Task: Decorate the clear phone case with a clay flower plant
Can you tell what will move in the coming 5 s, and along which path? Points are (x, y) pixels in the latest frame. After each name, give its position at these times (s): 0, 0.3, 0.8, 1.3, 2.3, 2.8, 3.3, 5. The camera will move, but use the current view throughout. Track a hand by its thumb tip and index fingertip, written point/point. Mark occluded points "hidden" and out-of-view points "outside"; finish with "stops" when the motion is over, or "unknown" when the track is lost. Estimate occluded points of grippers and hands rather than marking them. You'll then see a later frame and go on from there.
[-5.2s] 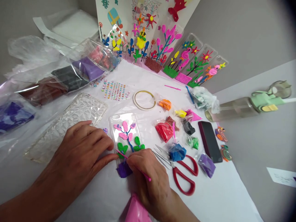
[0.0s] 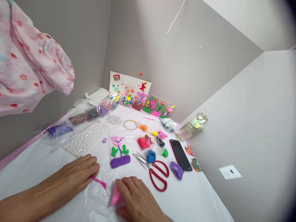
pink sculpting tool: (94, 178) (123, 166) stops
clear phone case with clay flower plant: (119, 150) (119, 150) (120, 151) (125, 153) stops
bag of light pink clay: (116, 195) (138, 183) (144, 178) stops
marbled purple-pink clay lump: (105, 141) (105, 141) (105, 141) (105, 140) (115, 179) (100, 202) (111, 175) (121, 175)
left hand: (95, 174)/(92, 181) (106, 174)/(104, 180) (101, 155)/(108, 151) (104, 141)/(104, 142) (106, 177)/(109, 177) (89, 165)/(95, 154) (105, 159)/(101, 159) unknown
right hand: (116, 209)/(115, 182) (137, 190)/(134, 175) (134, 169)/(130, 169) (134, 165)/(131, 171) (109, 184)/(116, 176) (95, 214)/(92, 213) (107, 182)/(104, 177) (115, 183)/(116, 173)

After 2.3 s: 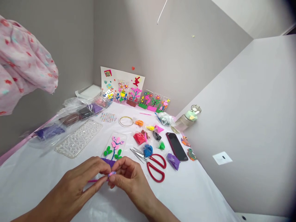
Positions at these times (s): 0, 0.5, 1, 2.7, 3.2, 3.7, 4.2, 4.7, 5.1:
marbled purple-pink clay lump: (111, 175) (98, 199) (108, 172) (117, 171) (109, 188) (110, 184) (105, 181) stops
left hand: (103, 175)/(106, 174) (85, 164)/(90, 153) (101, 157)/(97, 157) unknown
right hand: (104, 182)/(112, 173) (93, 211)/(90, 211) (104, 179)/(100, 175) (110, 179)/(112, 170) (106, 185)/(108, 186) (108, 176)/(106, 182) (102, 182)/(102, 180) (98, 193)/(103, 181) (97, 193)/(103, 181)

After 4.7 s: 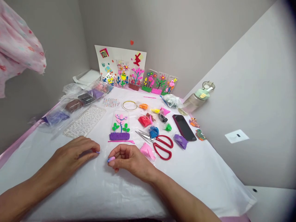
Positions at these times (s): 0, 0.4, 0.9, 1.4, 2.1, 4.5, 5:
marbled purple-pink clay lump: (111, 160) (112, 159) (110, 161) (109, 163) (108, 163) (106, 167) (106, 167)
left hand: (98, 155)/(97, 155) (96, 148)/(99, 145) (106, 163)/(110, 162) (84, 157)/(87, 154) (101, 165)/(107, 163) (74, 154)/(62, 175) (89, 159)/(86, 162)
right hand: (104, 169)/(110, 159) (104, 169)/(110, 159) (101, 168)/(109, 163) (104, 166)/(106, 165) (104, 167)/(108, 165) (102, 172)/(109, 168) (102, 172)/(109, 167)

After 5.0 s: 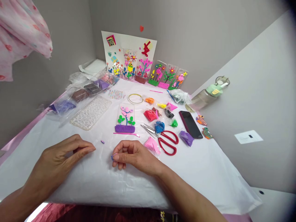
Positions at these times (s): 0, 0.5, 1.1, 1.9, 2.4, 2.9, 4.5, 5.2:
marbled purple-pink clay lump: (112, 157) (113, 158) (113, 158) (113, 157) (115, 158) (112, 156) hidden (118, 151)
small blue-purple clay petal: hidden hidden hidden (102, 144) (95, 145) hidden (94, 145) (94, 145)
left hand: (95, 148)/(92, 151) (92, 146)/(86, 153) (97, 148)/(95, 148) (102, 145)/(101, 146) (91, 147)/(94, 145) (109, 161)/(111, 153) unknown
right hand: (109, 162)/(115, 158) (109, 162)/(115, 158) (109, 161)/(115, 158) (109, 161)/(114, 159) (112, 153)/(115, 158) (110, 160)/(115, 155) (113, 152)/(115, 154) (111, 154)/(113, 154)

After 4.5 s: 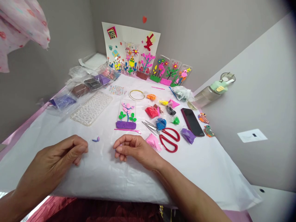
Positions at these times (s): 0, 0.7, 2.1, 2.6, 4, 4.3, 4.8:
marbled purple-pink clay lump: hidden (120, 147) (119, 148) (119, 148) (111, 154) (110, 157) (112, 155)
small purple clay petal: hidden hidden hidden hidden hidden (108, 156) (95, 142)
right hand: (114, 148)/(116, 150) (112, 150)/(114, 150) (111, 152)/(113, 153) (111, 153)/(113, 153) (109, 158)/(113, 152) (107, 170)/(113, 162) (111, 155)/(110, 156)

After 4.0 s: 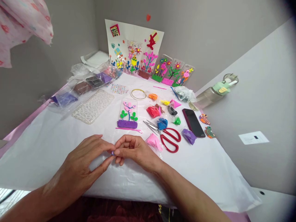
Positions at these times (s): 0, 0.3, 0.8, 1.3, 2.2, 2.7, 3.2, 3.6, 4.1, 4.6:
marbled purple-pink clay lump: (113, 153) (112, 156) (114, 153) (117, 150) (123, 153) hidden hidden hidden (107, 147) (113, 144)
small purple clay petal: hidden (110, 155) (97, 140) hidden hidden hidden (81, 144) (75, 151) (85, 146) (93, 142)
left hand: (112, 154)/(116, 152) (108, 151)/(110, 154) (94, 143)/(96, 139) (87, 138)/(83, 138) (94, 143)/(91, 143) (92, 144)/(91, 147) (87, 145)/(90, 145) (82, 140)/(72, 159) (89, 146)/(86, 154) (81, 139)/(78, 153)
right hand: (112, 157)/(115, 151) (109, 168)/(115, 161) (113, 154)/(112, 154) (114, 150)/(110, 152) (113, 145)/(120, 152) (94, 154)/(114, 160) (77, 155)/(99, 162) (81, 144)/(94, 155) (77, 154)/(89, 146) (96, 145)/(94, 146)

